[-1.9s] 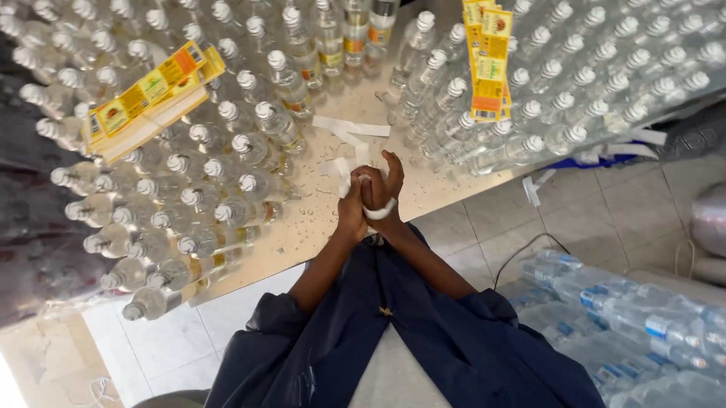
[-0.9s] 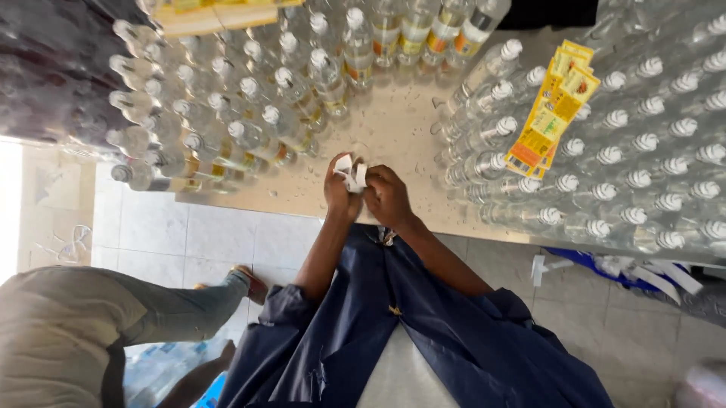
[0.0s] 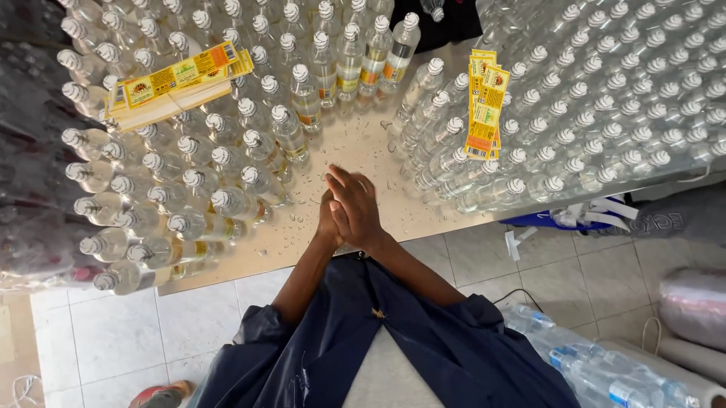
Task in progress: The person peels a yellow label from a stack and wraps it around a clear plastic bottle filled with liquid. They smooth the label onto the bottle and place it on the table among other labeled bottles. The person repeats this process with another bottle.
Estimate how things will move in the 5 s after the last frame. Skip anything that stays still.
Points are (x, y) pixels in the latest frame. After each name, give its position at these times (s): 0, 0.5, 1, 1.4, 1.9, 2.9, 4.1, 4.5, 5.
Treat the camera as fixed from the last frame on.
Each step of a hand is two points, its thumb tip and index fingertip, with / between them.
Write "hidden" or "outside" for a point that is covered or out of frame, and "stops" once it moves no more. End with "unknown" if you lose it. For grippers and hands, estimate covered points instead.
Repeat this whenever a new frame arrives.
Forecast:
crumpled wad of white backing paper: (345, 196) (336, 204) (344, 196) (369, 211) (425, 255) (597, 225) hidden hidden hidden
yellow bottle label: (487, 111) (487, 111) (487, 111) (487, 111) (487, 111) (487, 111) (507, 111) (438, 178) (336, 208)
left hand: (342, 183)/(355, 185) (334, 180)/(349, 178) (346, 172)/(360, 158) (366, 193)/(356, 156) (398, 230)/(403, 198) (442, 215)/(442, 203) (468, 152)/(463, 151) (408, 213)/(399, 200) (334, 219)/(335, 219)
right hand: (337, 201)/(327, 173) (337, 208)/(326, 181) (355, 191)/(335, 172) (383, 188)/(364, 170) (454, 247)/(426, 248) (626, 244)/(591, 249) (478, 243)/(467, 236) (451, 165)/(449, 161) (363, 207)/(370, 204)

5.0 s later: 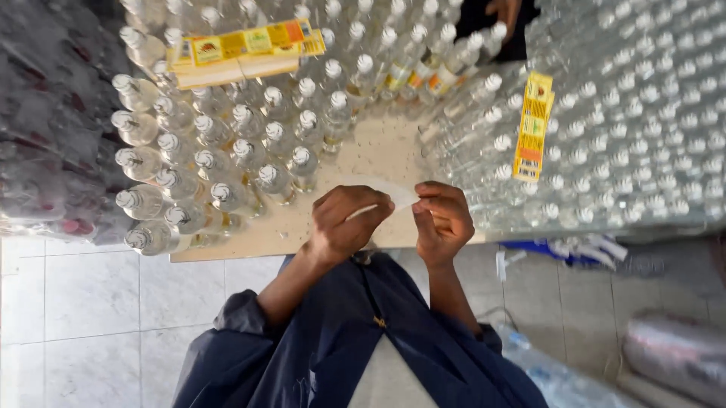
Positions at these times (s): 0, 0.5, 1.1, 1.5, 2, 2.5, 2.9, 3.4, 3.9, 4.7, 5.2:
yellow bottle label: (392, 196) (386, 193) (441, 207) (432, 200) (416, 194) (408, 197) (419, 200) (439, 198) (443, 218) (441, 235) (448, 248)
left hand: (391, 207)/(394, 207) (377, 236)/(380, 242) (427, 229)/(429, 236) (436, 219)/(440, 222) (432, 217)/(436, 218) (432, 216)/(438, 216) (433, 234)/(447, 229) (432, 232)/(433, 232) (443, 240)/(452, 247) (440, 244)/(461, 251) (443, 253)/(448, 251)
right hand: (414, 200)/(422, 198) (406, 243)/(409, 252) (463, 243)/(461, 250) (443, 233)/(448, 237) (434, 233)/(440, 237) (437, 229)/(440, 228) (447, 235)/(449, 239) (451, 244)/(452, 246) (450, 248)/(456, 258) (452, 258)/(457, 266) (457, 255)/(464, 261)

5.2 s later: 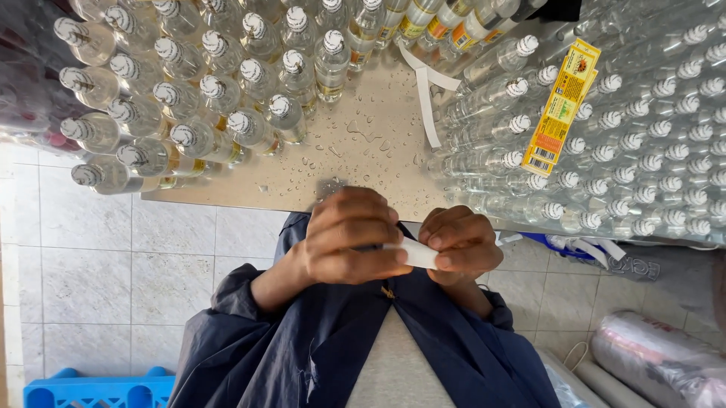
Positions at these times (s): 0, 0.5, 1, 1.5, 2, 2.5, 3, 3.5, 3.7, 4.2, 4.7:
yellow bottle label: (415, 253) (416, 253) (417, 251) (397, 252) (399, 266) (403, 233) (394, 223) (401, 233) (407, 249) stops
left hand: (404, 263)/(411, 261) (405, 260)/(418, 269) (393, 249)/(417, 255) (392, 252)/(420, 253) (400, 256)/(408, 258) (391, 239)/(396, 248) (395, 247)/(403, 249) (403, 243)/(404, 228) (394, 237)/(408, 224) (408, 246)/(421, 242) (408, 249)/(417, 250)
right hand: (429, 257)/(435, 265) (422, 261)/(429, 267) (417, 250)/(425, 250) (417, 261)/(428, 250) (414, 269)/(422, 261) (407, 253)/(421, 252) (407, 249)/(417, 250) (420, 230)/(415, 240) (419, 231)/(415, 243) (406, 236)/(414, 242) (434, 239)/(438, 236)

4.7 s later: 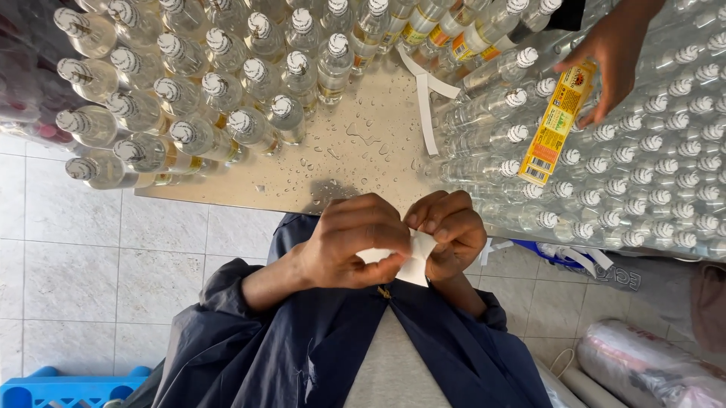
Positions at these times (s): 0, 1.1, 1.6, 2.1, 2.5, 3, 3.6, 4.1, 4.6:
yellow bottle label: (408, 256) (410, 210) (416, 227) (441, 241) (464, 243) (459, 227) (496, 266) (532, 313) (484, 250)
clear plastic bottle with white cap: (474, 173) (474, 173) (474, 173) (474, 173) (474, 173) (474, 173) (474, 173) (474, 173) (430, 184)
left hand: (408, 251)/(417, 252) (349, 161)/(361, 154) (420, 200)/(413, 196) (407, 196)/(405, 197) (408, 213)/(411, 208) (465, 260)/(482, 204) (478, 259)/(476, 257) (473, 196)/(473, 152) (440, 193)/(433, 167)
right hand: (433, 242)/(436, 239) (449, 220)/(449, 217) (444, 224)/(443, 222) (471, 250)/(481, 239) (486, 247)/(516, 238) (496, 229)/(498, 229) (475, 291)/(528, 255) (533, 321)/(535, 298) (498, 243)/(490, 234)

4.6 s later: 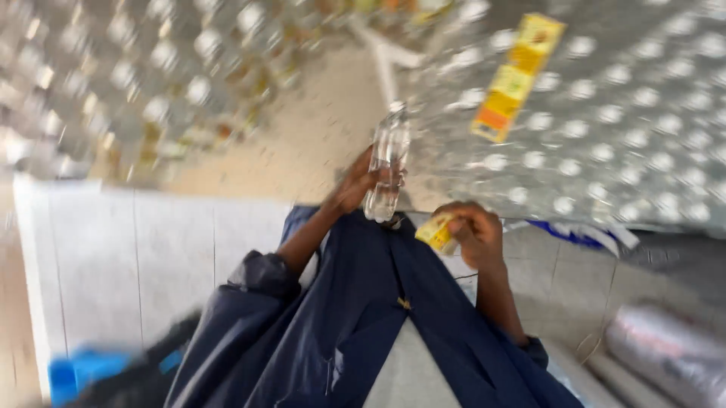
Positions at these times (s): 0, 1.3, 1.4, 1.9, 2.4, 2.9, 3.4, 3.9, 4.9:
yellow bottle label: (438, 232) (324, 198) (324, 197) (321, 194) (332, 177) (331, 180) (320, 216) (153, 192) (22, 199)
white label backing strip: hidden hidden hidden hidden hidden (315, 161) (332, 179) (364, 30) hidden
clear plastic bottle with white cap: (388, 164) (296, 140) (298, 138) (296, 136) (307, 124) (291, 111) (239, 147) (40, 198) outside
left hand: (395, 173)/(393, 145) (269, 154)/(285, 107) (270, 154)/(285, 107) (264, 152)/(285, 106) (256, 120)/(295, 95) (279, 158)/(283, 102) (262, 177)/(228, 130) (84, 219)/(66, 178) (20, 258)/outside
right hand: (450, 224)/(445, 215) (314, 192)/(325, 186) (314, 191)/(325, 185) (311, 190)/(324, 182) (270, 206)/(271, 168) (340, 192)/(335, 190) (301, 193)/(304, 176) outside unknown

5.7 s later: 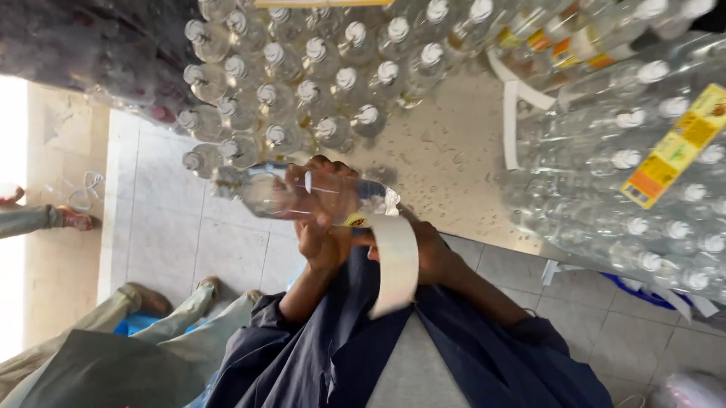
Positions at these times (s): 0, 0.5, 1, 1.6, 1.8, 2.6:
yellow bottle label: (394, 261) (495, 144) (499, 205) (470, 234) (464, 301) hidden
clear plastic bottle with white cap: (309, 196) (421, 166) (498, 150) (497, 198) (484, 252) (460, 192)
left hand: (326, 209)/(302, 183) (447, 164)/(418, 144) (530, 148)/(506, 117) (558, 165)/(559, 158) (532, 203)/(542, 208) (485, 210)/(486, 187)
right hand: (371, 251)/(364, 229) (455, 195)/(471, 175) (463, 211)/(500, 165) (464, 250)/(468, 199) (498, 316)/(445, 263) (419, 204)/(420, 187)

